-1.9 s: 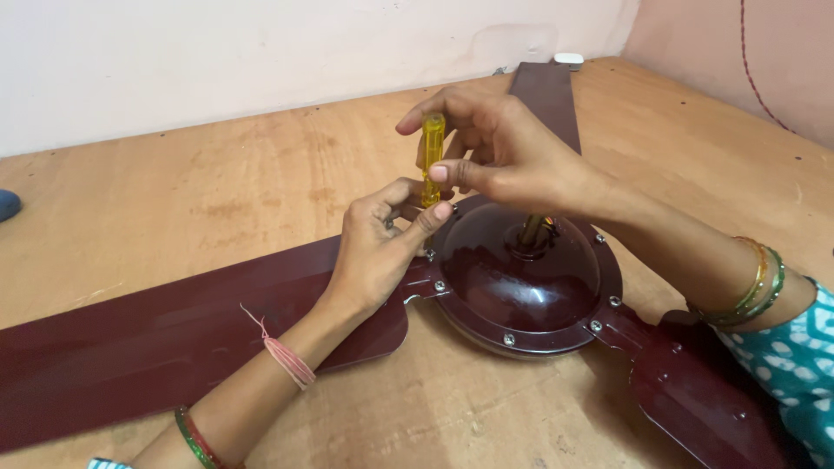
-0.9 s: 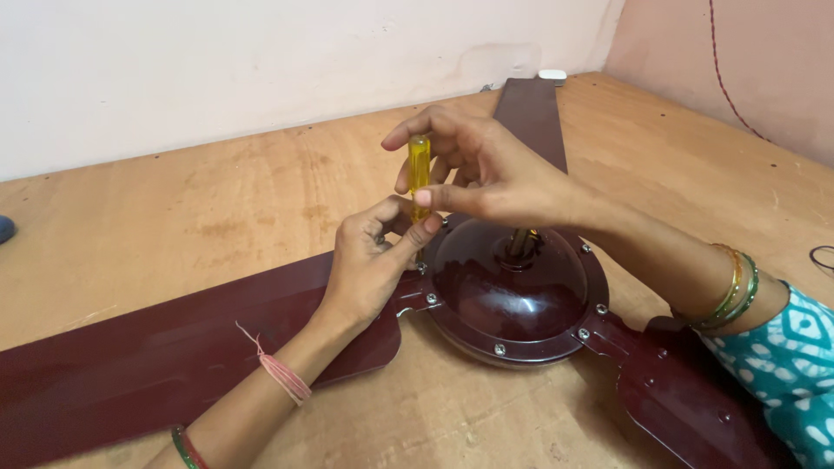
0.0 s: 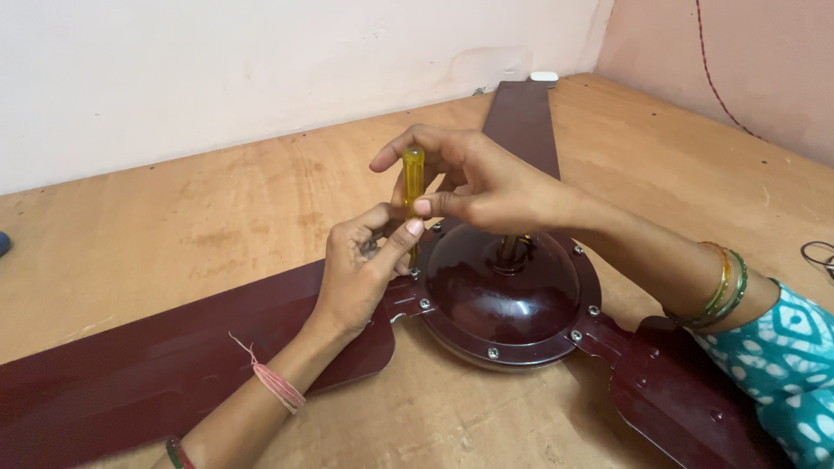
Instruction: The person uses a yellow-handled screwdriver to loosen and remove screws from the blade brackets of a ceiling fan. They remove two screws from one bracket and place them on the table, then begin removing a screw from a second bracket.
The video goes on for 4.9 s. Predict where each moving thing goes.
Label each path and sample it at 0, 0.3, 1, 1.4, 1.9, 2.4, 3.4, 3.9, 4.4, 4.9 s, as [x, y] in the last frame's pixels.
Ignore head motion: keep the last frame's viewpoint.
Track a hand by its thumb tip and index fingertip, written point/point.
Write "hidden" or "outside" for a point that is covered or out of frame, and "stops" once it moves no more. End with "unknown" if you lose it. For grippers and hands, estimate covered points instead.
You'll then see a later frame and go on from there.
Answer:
left hand: [419, 224]/[426, 226] [416, 222]/[425, 229] [424, 226]/[424, 233] [423, 226]/[422, 233] [423, 229]/[422, 217] [423, 239]/[410, 195] [420, 241]/[410, 202] [417, 232]/[413, 196] [422, 238]/[405, 204] [423, 238]/[400, 226]
right hand: [416, 210]/[379, 166] [413, 207]/[374, 159] [407, 203]/[386, 171] [419, 208]/[379, 159] [428, 179]/[401, 146] [424, 177]/[405, 138] [414, 189]/[395, 136] [404, 186]/[387, 144] [414, 186]/[392, 140] [407, 199]/[395, 149]

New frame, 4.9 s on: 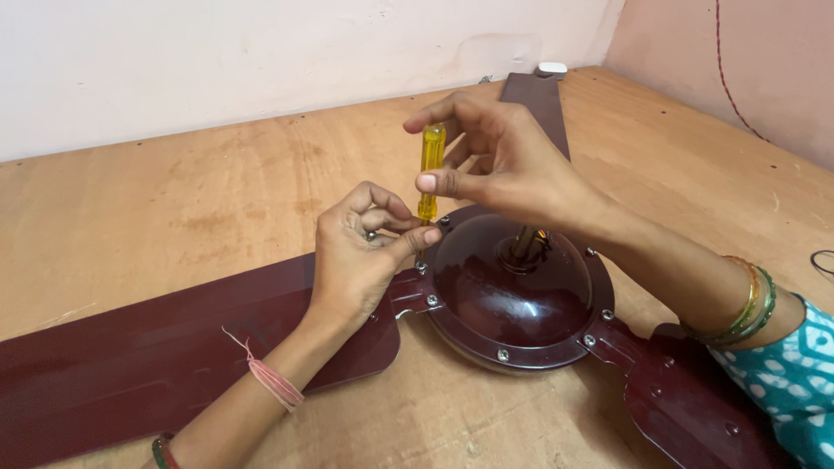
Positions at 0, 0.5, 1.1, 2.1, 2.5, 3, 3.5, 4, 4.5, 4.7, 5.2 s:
yellow-handled screwdriver: [427, 197] [421, 197] [424, 196] [424, 197] [429, 199] [424, 199] [434, 194] [441, 183] [439, 191] [444, 191] [447, 194]
small silver screw: [421, 267] [422, 267] [421, 267] [422, 266] [421, 267] [420, 267] [420, 268] [419, 266] [420, 266] [425, 268] [430, 286]
left hand: [433, 228]/[409, 214] [434, 229]/[402, 218] [425, 224]/[419, 198] [436, 229]/[399, 217] [439, 230]/[395, 221] [438, 223]/[406, 215] [440, 227]/[421, 207] [421, 219]/[410, 206] [408, 204]/[411, 202] [425, 215]/[427, 201] [426, 232]/[423, 212]
right hand: [421, 186]/[411, 132] [429, 185]/[412, 133] [427, 180]/[411, 127] [423, 190]/[408, 134] [431, 196]/[409, 147] [427, 190]/[405, 135] [426, 166]/[415, 138] [439, 146]/[428, 122] [432, 158]/[420, 135] [436, 159]/[421, 134] [437, 160]/[422, 127]

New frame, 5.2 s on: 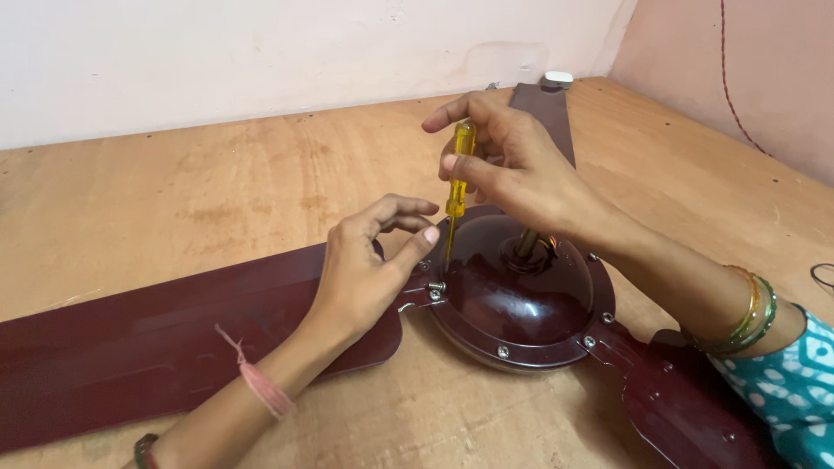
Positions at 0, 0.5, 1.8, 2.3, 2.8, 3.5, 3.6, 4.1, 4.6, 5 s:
yellow-handled screwdriver: [456, 197] [453, 202] [450, 206] [450, 208] [449, 208] [449, 210] [449, 211] [448, 210] [447, 219] [445, 216]
small silver screw: [437, 285] [437, 285] hidden hidden hidden [453, 386] [446, 405] stops
left hand: [434, 233]/[431, 213] [450, 307]/[441, 284] [422, 255]/[425, 238] [440, 280]/[446, 255] [468, 359]/[473, 330] [471, 373]/[472, 351] [467, 336]/[463, 318] [419, 245]/[419, 234] [438, 259]/[438, 253] [435, 261]/[437, 258]
right hand: [447, 163]/[433, 131] [444, 169]/[430, 132] [441, 176]/[429, 135] [441, 178]/[430, 136] [440, 179]/[427, 136] [439, 180]/[426, 137] [438, 181]/[428, 138] [439, 180]/[428, 135] [436, 188]/[422, 147] [436, 186]/[424, 144]

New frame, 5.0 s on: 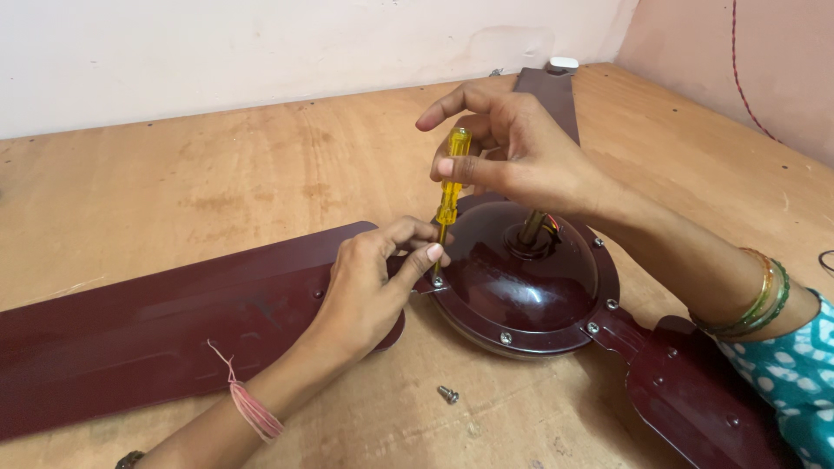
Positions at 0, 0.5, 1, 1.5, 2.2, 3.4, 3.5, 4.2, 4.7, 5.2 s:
yellow-handled screwdriver: [448, 202] [448, 206] [444, 204] [444, 209] [448, 211] [439, 219] [435, 213] [441, 204] stops
left hand: [438, 248]/[439, 245] [441, 263]/[439, 243] [441, 254]/[434, 245] [449, 250]/[445, 255] [448, 252]/[437, 255] [461, 262]/[428, 264] [460, 261]/[428, 264] [451, 245]/[435, 256] [445, 240]/[446, 251] [451, 247]/[440, 255]
right hand: [439, 170]/[426, 127] [436, 170]/[426, 125] [437, 176]/[427, 145] [440, 190]/[413, 149] [442, 199]/[436, 170] [451, 205]/[434, 162] [451, 206]/[439, 169] [442, 187]/[428, 160] [449, 181]/[431, 152] [449, 175]/[435, 143]

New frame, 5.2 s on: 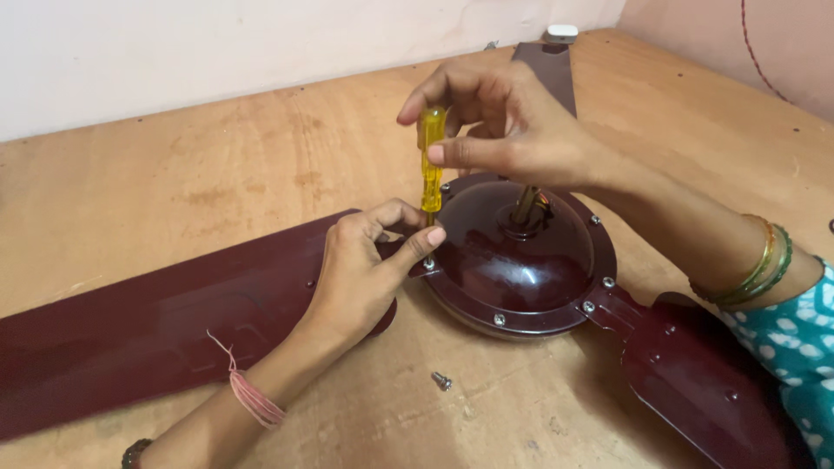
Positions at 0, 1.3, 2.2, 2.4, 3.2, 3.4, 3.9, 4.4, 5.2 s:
left hand: [440, 228]/[430, 237] [441, 227]/[434, 236] [443, 235]/[430, 239] [441, 223]/[436, 232] [448, 233]/[414, 246] [449, 235]/[416, 247] [439, 221]/[438, 238] [450, 235]/[416, 249] [437, 222]/[442, 234]
right hand: [432, 153]/[415, 120] [436, 151]/[415, 128] [427, 176]/[419, 149] [429, 163]/[418, 139] [432, 168]/[419, 142] [433, 180]/[413, 140] [444, 157]/[419, 130] [434, 159]/[423, 143] [434, 151]/[407, 125]

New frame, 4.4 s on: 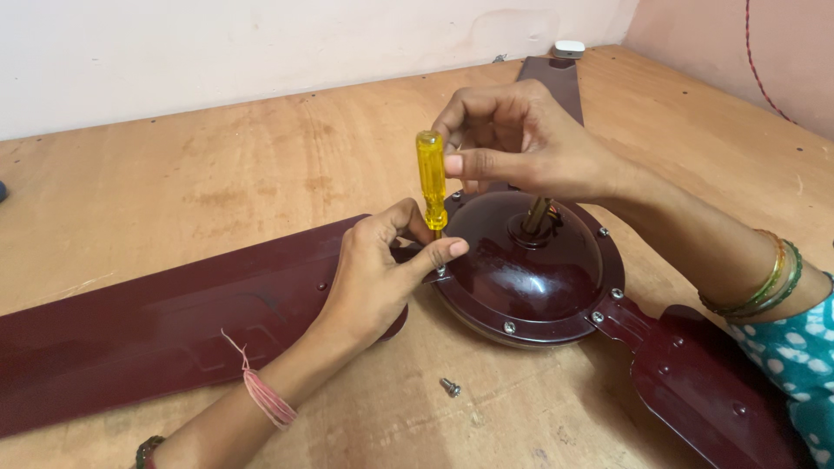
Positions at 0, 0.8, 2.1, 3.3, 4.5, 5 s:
yellow-handled screwdriver: [434, 203] [448, 193] [438, 193] [447, 196] [442, 198] [444, 190]
left hand: [462, 242]/[428, 255] [450, 229]/[453, 241] [458, 239]/[429, 246] [462, 248]/[447, 242] [464, 252]/[432, 255] [458, 242]/[445, 242]
right hand: [450, 168]/[439, 152] [450, 160]/[425, 134] [431, 194]/[431, 174] [437, 188]/[428, 170] [438, 188]/[427, 159] [456, 171]/[417, 123]

